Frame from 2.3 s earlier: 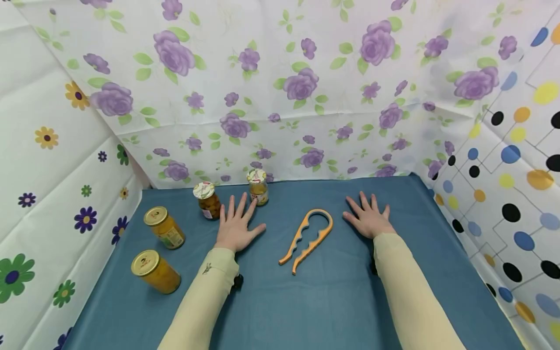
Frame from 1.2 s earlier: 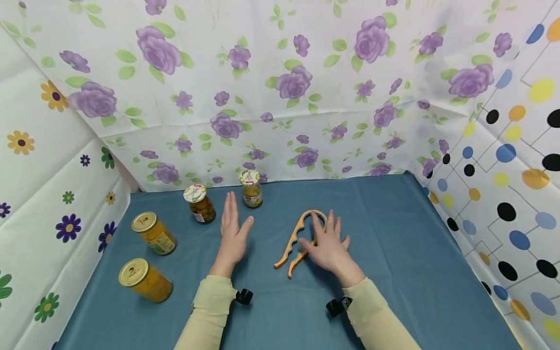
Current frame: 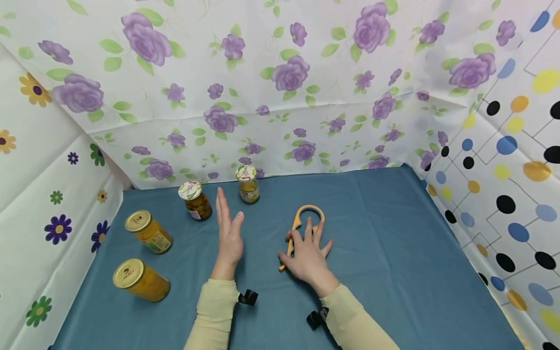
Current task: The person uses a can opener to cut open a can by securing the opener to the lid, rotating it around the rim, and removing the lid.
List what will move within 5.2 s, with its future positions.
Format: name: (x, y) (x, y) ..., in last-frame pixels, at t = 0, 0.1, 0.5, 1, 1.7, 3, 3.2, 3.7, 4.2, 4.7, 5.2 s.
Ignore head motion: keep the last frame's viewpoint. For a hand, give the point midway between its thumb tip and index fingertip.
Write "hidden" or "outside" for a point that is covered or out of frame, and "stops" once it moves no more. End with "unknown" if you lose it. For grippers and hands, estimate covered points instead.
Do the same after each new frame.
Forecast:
orange jar opener: (304, 232) (305, 232) (305, 231) (306, 231) (306, 231) (328, 180) (335, 178) (340, 182) stops
left hand: (228, 199) (228, 199) (227, 199) (226, 199) (226, 199) (227, 197) (226, 197) (229, 190) (239, 187) (247, 182) (251, 181)
right hand: (279, 244) (282, 246) (300, 240) (326, 238) (326, 240) (316, 198) (322, 196) (329, 197) stops

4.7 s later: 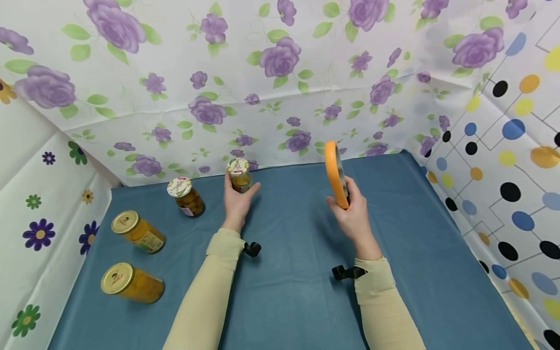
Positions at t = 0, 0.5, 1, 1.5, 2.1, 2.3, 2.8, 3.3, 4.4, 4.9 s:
orange jar opener: (337, 174) (336, 174) (317, 181) (292, 197) (285, 207) (285, 210) (286, 217) (279, 216) (280, 213) (286, 217)
small glass jar with yellow contents: (241, 179) (241, 179) (246, 189) (271, 212) (287, 219) (288, 221) stops
small white and green patterned lid: (238, 166) (239, 169) (243, 180) (273, 200) (288, 211) (290, 214) (291, 220) (287, 218) (289, 215) (291, 220)
left hand: (240, 176) (244, 175) (249, 183) (277, 206) (291, 216) (293, 219) (292, 224) (287, 223) (291, 222) (295, 228)
right hand: (326, 188) (324, 188) (318, 191) (305, 201) (298, 207) (299, 207) (294, 214) (294, 204) (294, 207) (298, 222)

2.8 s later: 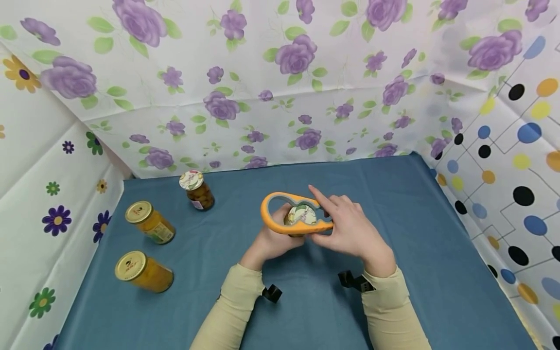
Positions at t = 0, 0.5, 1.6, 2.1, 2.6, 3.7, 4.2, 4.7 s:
left hand: (301, 221) (297, 220) (301, 218) (305, 225) (307, 225) (308, 227) (310, 229) (311, 232)
right hand: (304, 211) (305, 201) (305, 204) (309, 219) (311, 219) (311, 222) stops

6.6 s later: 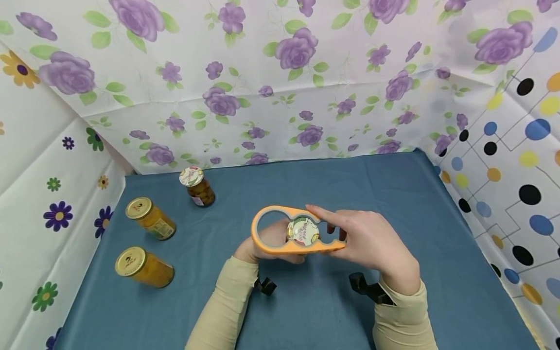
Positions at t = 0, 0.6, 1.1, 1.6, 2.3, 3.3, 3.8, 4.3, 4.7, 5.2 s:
orange jar opener: (295, 231) (294, 234) (295, 232) (316, 213) (333, 203) (340, 201) (333, 204) (328, 206) (317, 212) (311, 215)
small glass jar with yellow contents: (300, 236) (300, 239) (299, 239) (294, 223) (301, 194) (312, 181) stops
small white and green patterned lid: (303, 231) (302, 234) (304, 232) (325, 215) (341, 205) (348, 203) (341, 207) (336, 209) (324, 213) (319, 218)
left hand: (308, 240) (308, 241) (307, 243) (301, 232) (303, 194) (312, 181) (312, 182) (296, 184) (272, 190) (293, 202)
right hand: (310, 230) (311, 231) (311, 230) (331, 219) (345, 209) (352, 209) (347, 211) (342, 212) (330, 218) (327, 220)

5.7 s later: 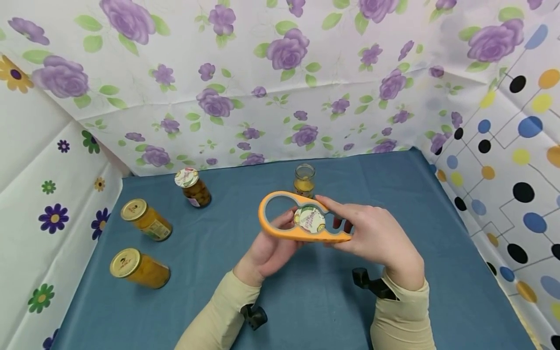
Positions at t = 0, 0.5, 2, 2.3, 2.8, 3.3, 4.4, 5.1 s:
orange jar opener: (302, 217) (299, 219) (300, 223) (299, 230) (301, 233) (301, 235) (327, 186) (329, 184)
small white and green patterned lid: (310, 220) (307, 221) (308, 224) (308, 230) (310, 232) (309, 233) (302, 223) (306, 212)
left hand: (298, 209) (298, 208) (305, 214) (305, 219) (307, 222) (305, 225) (305, 217) (306, 211)
right hand: (316, 222) (313, 222) (316, 218) (314, 222) (316, 224) (318, 224) (344, 191) (346, 190)

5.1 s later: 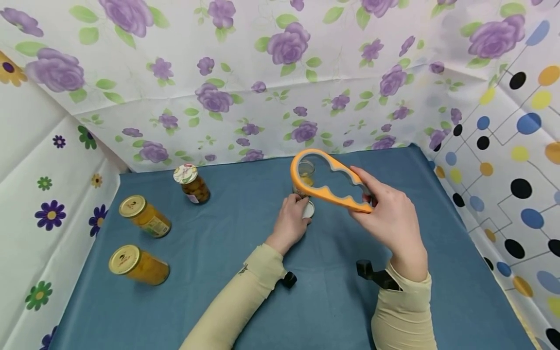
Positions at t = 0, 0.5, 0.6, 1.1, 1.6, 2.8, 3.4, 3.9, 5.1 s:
orange jar opener: (330, 181) (327, 182) (327, 183) (321, 185) (312, 189) (313, 189) (313, 191) (312, 192) (299, 202)
jar of brown food with patterned lid: (193, 185) (193, 185) (193, 185) (193, 185) (193, 185) (191, 186) (192, 188) (194, 187) (277, 201)
left hand: (306, 208) (307, 207) (307, 207) (290, 199) (201, 180) (193, 184) (200, 188) (201, 185) (281, 203)
right hand: (347, 186) (345, 188) (345, 188) (339, 190) (330, 192) (331, 194) (331, 195) (331, 196) (315, 202)

